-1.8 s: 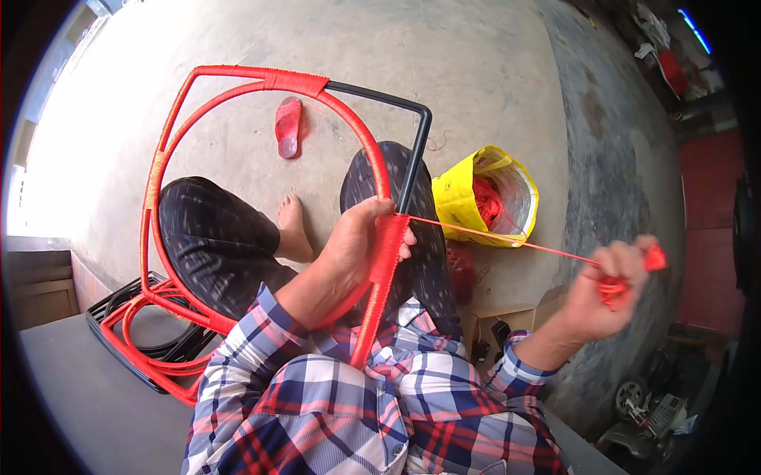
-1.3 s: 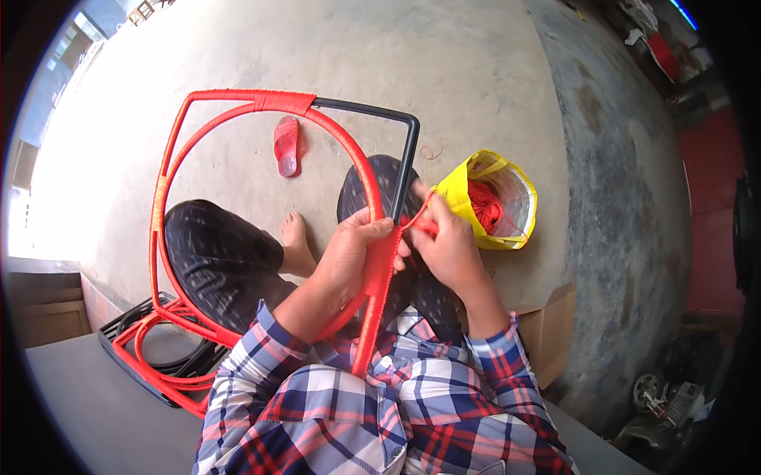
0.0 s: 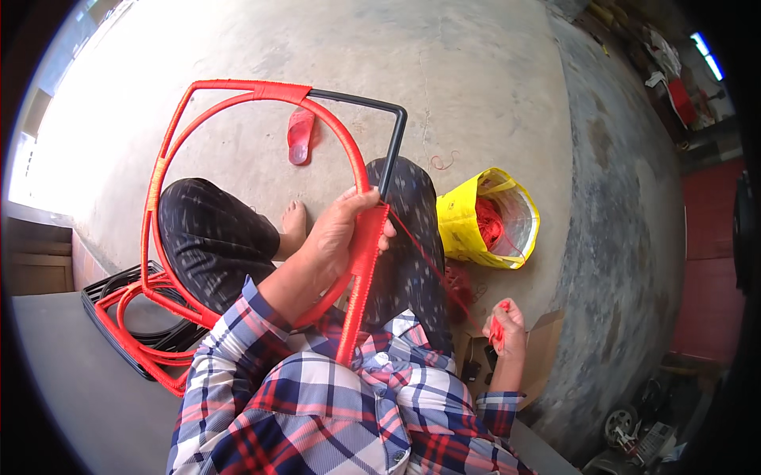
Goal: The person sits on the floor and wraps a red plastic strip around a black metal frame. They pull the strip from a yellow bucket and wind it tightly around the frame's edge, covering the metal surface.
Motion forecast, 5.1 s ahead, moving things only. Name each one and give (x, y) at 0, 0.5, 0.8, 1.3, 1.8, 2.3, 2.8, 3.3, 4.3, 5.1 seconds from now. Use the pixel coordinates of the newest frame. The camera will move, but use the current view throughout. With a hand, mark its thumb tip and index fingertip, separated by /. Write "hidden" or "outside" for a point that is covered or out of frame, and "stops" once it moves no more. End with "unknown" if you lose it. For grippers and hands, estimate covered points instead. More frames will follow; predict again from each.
metal frame with hoop, partly wrapped in red: (269, 215) (277, 218) (282, 215) (281, 215) (279, 216) (270, 207) (291, 197) (297, 193) (282, 205) (280, 201)
bundle of red plastic strip: (498, 327) (460, 199) (396, 191) (403, 181) (577, 357) (494, 319) (437, 183) (435, 181) (476, 234) (404, 181)
left hand: (378, 199)/(377, 201) (384, 213)/(387, 205) (382, 211)/(378, 175) (380, 203)/(403, 195) (396, 210)/(401, 222) (394, 200)/(392, 209) (417, 220)/(423, 221) (425, 222)/(424, 226) (391, 208)/(396, 206) (377, 200)/(400, 188)
right hand: (502, 302)/(502, 305) (458, 195)/(464, 179) (401, 184)/(399, 168) (417, 211)/(429, 208) (598, 355)/(588, 342) (497, 306)/(501, 291) (444, 193)/(479, 149) (460, 187)/(467, 173) (484, 216)/(487, 204) (417, 209)/(426, 199)

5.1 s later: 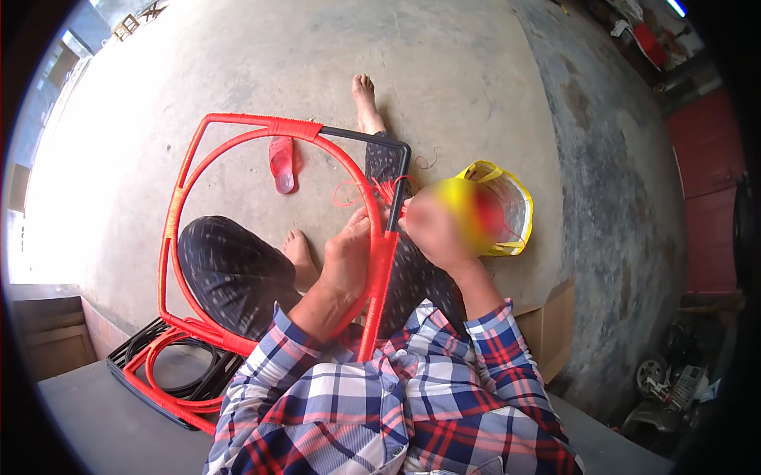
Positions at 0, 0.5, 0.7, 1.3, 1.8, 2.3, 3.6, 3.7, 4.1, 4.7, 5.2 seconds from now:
bundle of red plastic strip: (389, 195) (507, 299) (530, 324) (406, 240) (398, 204) (515, 312) (406, 222) (475, 245) (577, 314) (390, 182) (425, 215)
left hand: (366, 220)/(386, 202) (387, 226)/(390, 228) (385, 220)/(385, 228) (388, 230)/(390, 236) (392, 231)/(396, 234) (380, 218)/(384, 225) (378, 223)/(384, 216) (382, 227)/(385, 224) (385, 220)/(387, 227) stops
right hand: (406, 218)/(412, 207) (532, 281)/(526, 274) (572, 317)/(562, 307) (407, 242)/(401, 220) (420, 203)/(418, 191) (522, 300)/(517, 294) (429, 231)/(438, 230) (482, 253)/(488, 251) (589, 298)/(588, 293) (404, 202)/(413, 161) (438, 217)/(440, 209)

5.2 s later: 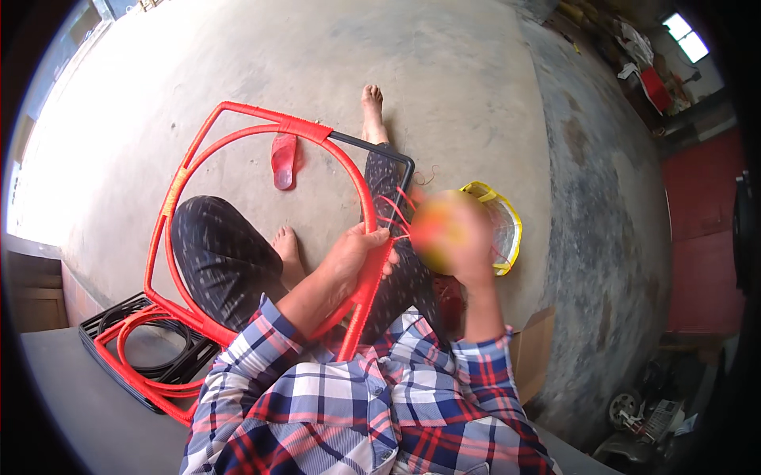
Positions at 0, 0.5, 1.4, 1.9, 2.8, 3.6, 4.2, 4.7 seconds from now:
bundle of red plastic strip: (426, 226) (476, 294) (391, 204) (507, 329) (404, 188) (487, 329) (382, 206) (394, 198)
left hand: (390, 229)/(388, 234) (387, 226)/(387, 230) (375, 219)/(388, 210) (386, 227)/(386, 234) (393, 230)/(392, 236) (379, 220)/(381, 225) (370, 222)/(368, 192) (374, 218)/(388, 207)
right hand: (438, 229)/(440, 222) (481, 278)/(476, 274) (403, 231)/(411, 225) (525, 320)/(528, 309) (397, 193)/(394, 179) (493, 308)/(490, 310) (390, 193)/(392, 192) (404, 225)/(412, 222)

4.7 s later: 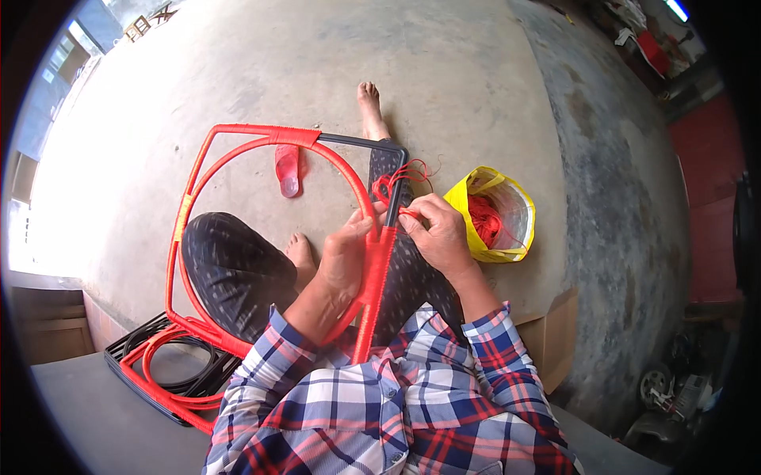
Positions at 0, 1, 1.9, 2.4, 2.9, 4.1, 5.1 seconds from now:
metal frame with hoop, partly wrapped in red: (282, 245) (278, 251) (281, 247) (280, 251) (281, 252) (281, 263) (284, 244)
bundle of red plastic strip: (392, 195) (399, 278) (435, 232) (488, 280) (378, 213) (640, 325) (423, 190)
left hand: (372, 218)/(386, 205) (379, 230)/(380, 242) (388, 234)/(390, 245) (378, 232)/(382, 233) (365, 232)/(363, 201) (374, 231)/(376, 238) (383, 233)/(382, 243)
right hand: (405, 221)/(413, 217) (410, 277)/(403, 260) (464, 236)/(463, 231) (490, 260)/(489, 260) (390, 203)/(391, 196) (648, 317)/(642, 306) (436, 198)/(432, 180)

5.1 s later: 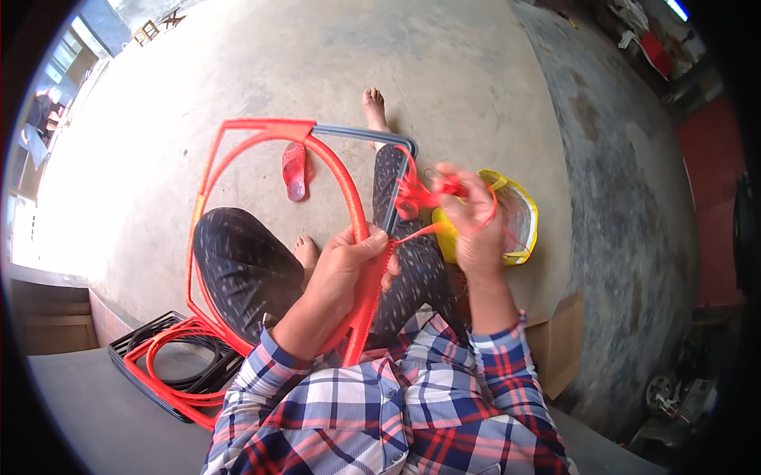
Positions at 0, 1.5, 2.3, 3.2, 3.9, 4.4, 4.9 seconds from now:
bundle of red plastic strip: (426, 192) (459, 263) (426, 204) (422, 206) (537, 291) (428, 254) (520, 254)
left hand: (386, 233)/(385, 242) (388, 231)/(392, 236) (383, 234)/(380, 216) (400, 231)/(395, 206) (404, 238)/(412, 244) (404, 237)/(407, 246) (400, 231)/(403, 240)
right hand: (438, 200)/(435, 182) (452, 258)/(455, 273) (433, 210)/(436, 194) (429, 203)/(431, 188) (544, 285)/(544, 261) (434, 246)/(430, 245) (524, 244)/(519, 244)

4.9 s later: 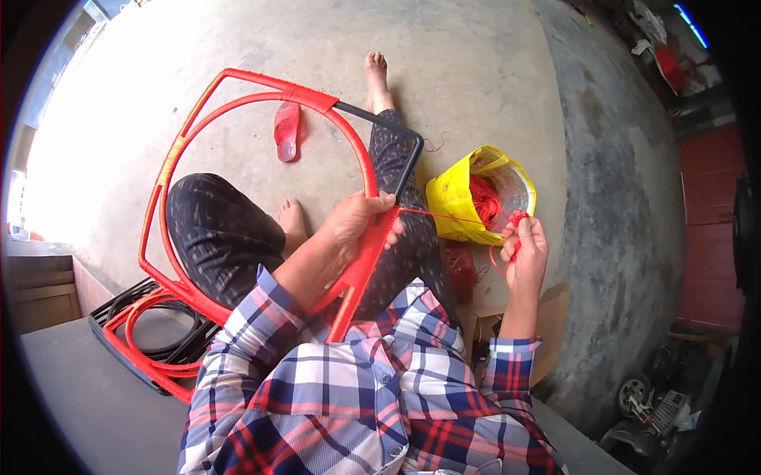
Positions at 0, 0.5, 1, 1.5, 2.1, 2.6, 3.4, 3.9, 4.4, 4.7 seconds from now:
bundle of red plastic strip: (515, 233) (399, 180) (408, 170) (520, 292) (430, 154) (397, 173) (579, 310) (392, 188) (417, 169) (510, 258)
left hand: (393, 194)/(394, 205) (399, 201)/(402, 209) (402, 200)/(403, 208) (384, 183)/(386, 192) (370, 192)/(365, 169) (375, 185)/(389, 170) (388, 189)/(390, 198) (395, 194)/(398, 204) (398, 195)/(399, 205) (393, 189)/(394, 200)
right hand: (520, 223)/(514, 222) (413, 200)/(419, 161) (425, 178)/(428, 162) (521, 278)/(517, 280) (424, 165)/(438, 161) (416, 196)/(425, 189) (591, 317)/(596, 301) (407, 201)/(409, 177) (434, 176)/(435, 162) (525, 254)/(520, 246)

